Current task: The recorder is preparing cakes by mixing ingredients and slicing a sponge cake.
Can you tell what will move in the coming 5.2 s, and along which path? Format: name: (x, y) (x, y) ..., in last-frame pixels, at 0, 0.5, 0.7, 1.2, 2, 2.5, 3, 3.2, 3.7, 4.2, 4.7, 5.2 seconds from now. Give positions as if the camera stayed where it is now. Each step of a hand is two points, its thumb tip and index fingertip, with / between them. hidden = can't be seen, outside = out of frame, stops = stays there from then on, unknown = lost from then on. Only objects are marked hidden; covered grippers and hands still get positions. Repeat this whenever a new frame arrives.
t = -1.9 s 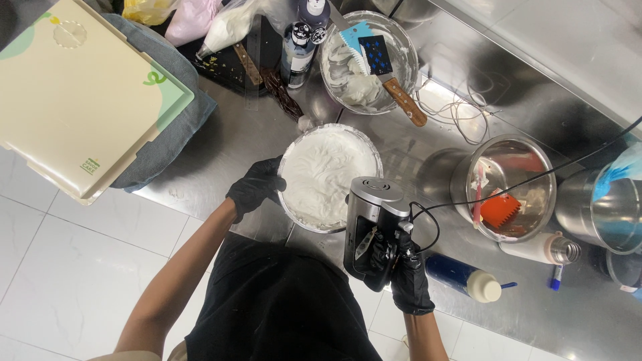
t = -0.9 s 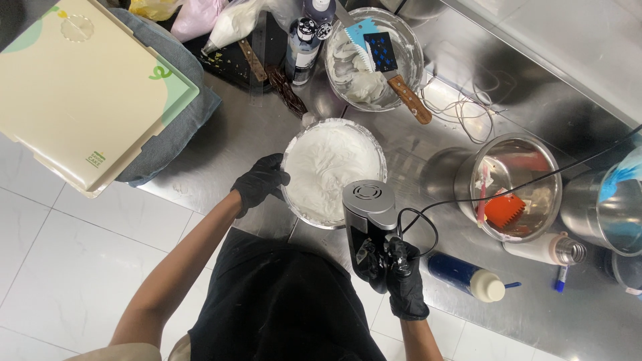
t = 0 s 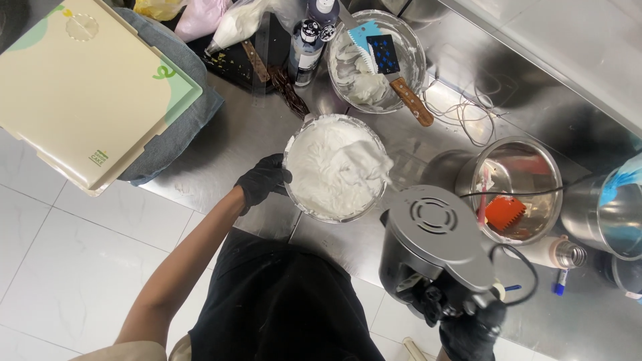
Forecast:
silver and black electric hand mixer: (433, 246) (417, 242) (468, 229) (452, 165) (442, 170) stops
metal mixer beater: (379, 172) (362, 199) (373, 199) stops
metal mixer beater: (369, 188) (352, 206) (361, 210) stops
red-handled silicone spatula: (483, 194) (483, 194) (483, 194) (483, 194) (483, 194) (486, 187) (588, 250) (400, 207) (336, 178) (323, 184) (354, 210) (357, 217)
left hand: (290, 176)/(298, 165) (287, 178)/(292, 166) (285, 177)/(290, 165) (284, 176)/(287, 165) (282, 174)/(287, 162) (284, 170)/(289, 164) (280, 179)/(284, 176) (284, 192)/(288, 185) (295, 202)/(298, 186) (292, 197)/(292, 183) (292, 206)/(295, 205) (28, 154)/(14, 142)
right hand: (484, 326)/(463, 316) (463, 283)/(450, 265) (503, 286)/(486, 245) (427, 178)/(433, 174) (411, 236)/(416, 232) (479, 196)/(484, 201) (544, 275)/(550, 258) (417, 268)/(423, 245) (347, 198)/(345, 196) (347, 226)/(342, 198) (361, 233)/(357, 221) (354, 241)/(354, 230)

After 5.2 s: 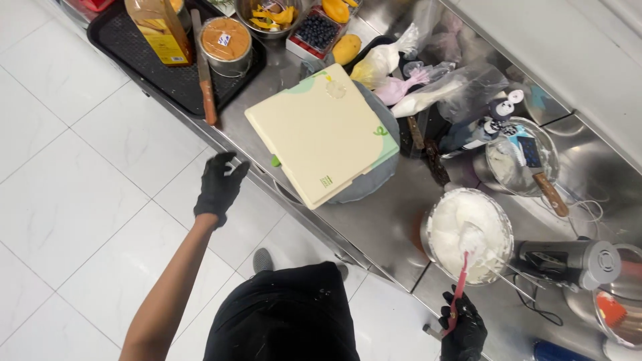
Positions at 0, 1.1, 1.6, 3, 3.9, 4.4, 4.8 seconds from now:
red-handled silicone spatula: (461, 279) (441, 280) stops
square cream-colored cake board: (321, 135) (315, 125) (316, 122) (323, 133) (326, 123) stops
left hand: (251, 165)/(237, 152) (335, 90)/(338, 89) (333, 85)/(337, 83) (334, 98)/(340, 87) (347, 103)/(353, 96) (341, 104)/(353, 85) (341, 103)/(352, 84)
right hand: (461, 301)/(457, 291) (350, 132)/(372, 116) (340, 111)/(361, 94) (344, 98)/(344, 99) (361, 105)/(359, 104) (355, 114)/(355, 103) (353, 108)/(359, 98)

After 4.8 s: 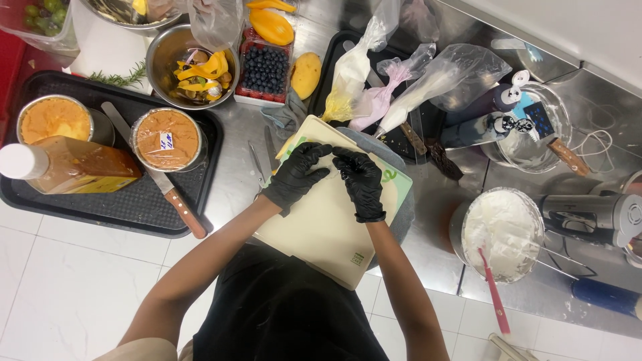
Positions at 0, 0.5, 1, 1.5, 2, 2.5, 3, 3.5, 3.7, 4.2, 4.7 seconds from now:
red-handled silicone spatula: (492, 284) (492, 284) (492, 284) (492, 284) (492, 284) (492, 284) (492, 284) (480, 274) (499, 266) (387, 232) (356, 233)
square cream-colored cake board: (329, 203) (328, 203) (327, 204) (327, 203) (323, 205) (327, 205) (346, 203) (345, 209) stops
left hand: (327, 174)/(330, 150) (327, 173)/(330, 144) (326, 173)/(332, 156) (322, 168)/(329, 165) (323, 174)/(326, 172) (319, 171)/(328, 171) (335, 177)/(339, 175) (333, 185)/(337, 170) (326, 187)/(330, 165) (306, 209)/(268, 171) (306, 210)/(286, 174)
right hand: (338, 164)/(339, 152) (333, 165)/(343, 146) (341, 161)/(343, 147) (348, 160)/(350, 149) (348, 161)/(348, 151) (387, 184)/(384, 172) (382, 280)/(392, 267) (474, 305)/(496, 294) (483, 310)/(482, 288) (397, 280)/(403, 257) (383, 280)/(379, 252)

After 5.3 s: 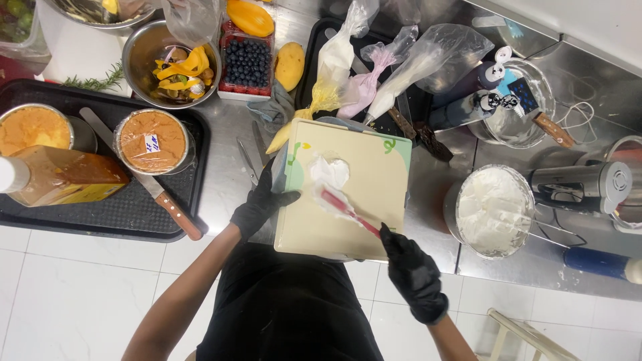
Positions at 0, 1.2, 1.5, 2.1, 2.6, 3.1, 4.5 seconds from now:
red-handled silicone spatula: (356, 218) (384, 185) (369, 174) (376, 177) (428, 199) (473, 231) (431, 255)
amber syrup bottle with white cap: (60, 176) (60, 176) (60, 176) (60, 176) (60, 176) (60, 176) (123, 236)
left hand: (299, 196)/(273, 158) (299, 193)/(281, 154) (301, 193)/(282, 151) (299, 193)/(282, 153) (297, 194)/(279, 159) (296, 203)/(275, 163) (114, 258)/(87, 208)
right hand: (396, 248)/(384, 224) (410, 231)/(412, 205) (402, 209)/(394, 184) (411, 215)/(399, 189) (442, 249)/(450, 234) (481, 249)/(481, 247) (137, 264)/(156, 204)

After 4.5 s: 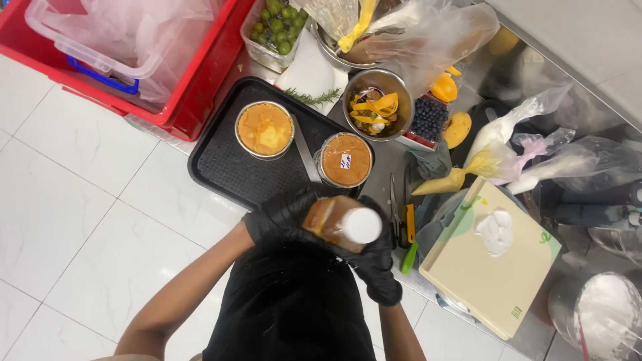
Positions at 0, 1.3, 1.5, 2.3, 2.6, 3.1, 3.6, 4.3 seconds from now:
amber syrup bottle with white cap: (339, 223) (419, 145) stops
round metal cake tin: (265, 130) (289, 177) (279, 162) (283, 165) (286, 166) (277, 131) (261, 114) (264, 130)
small round yellow sponge cake: (265, 129) (265, 129) (265, 129) (265, 129) (265, 129) (265, 129) (259, 153) (292, 187)
left hand: (317, 235)/(329, 193) (261, 147)/(271, 157) (271, 158)/(279, 139) (273, 147)/(279, 142) (270, 154)/(269, 127) (249, 113)/(259, 121) (237, 113)/(246, 114) (240, 126)/(238, 137)
right hand: (333, 247)/(368, 208) (290, 172)/(300, 153) (272, 159)/(284, 150) (270, 167)/(272, 150) (269, 167)/(274, 155) (310, 190)/(318, 174) (232, 166)/(271, 122) (279, 191)/(330, 161)

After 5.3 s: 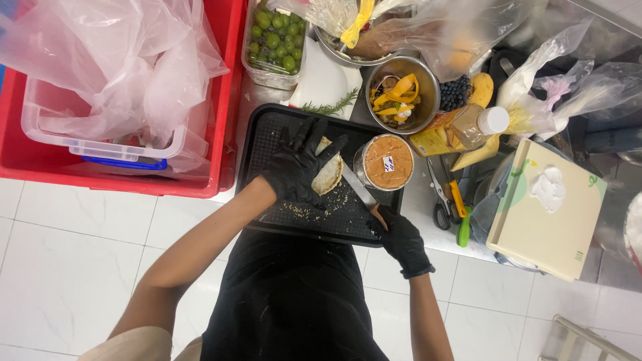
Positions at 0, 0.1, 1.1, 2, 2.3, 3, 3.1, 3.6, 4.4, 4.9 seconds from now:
small round yellow sponge cake: (319, 166) (322, 167) (320, 174) (320, 173) (318, 173) (316, 179) (317, 177) (319, 174) (326, 179) (327, 175)
long serrated knife with wooden handle: (360, 190) (362, 189) (364, 203) (366, 212) (354, 202) (339, 197) (340, 197) (334, 199) (327, 199) (337, 212)
left hand: (323, 210)/(343, 137) (316, 205)/(348, 142) (327, 215)/(318, 138) (330, 207)/(301, 148) (329, 202)/(303, 155) (297, 167)/(303, 162) (296, 166)/(302, 161) (293, 174)/(293, 158) (300, 167)/(303, 162) (298, 169)/(301, 158)
right hand: (369, 224)/(379, 208) (373, 225)/(385, 203) (378, 237)/(370, 243) (383, 249)/(375, 252) (369, 232)/(365, 237) (351, 230)/(346, 231) (354, 229)/(348, 227) (346, 232)/(341, 234) (348, 229)/(342, 225) (355, 243)/(350, 239)

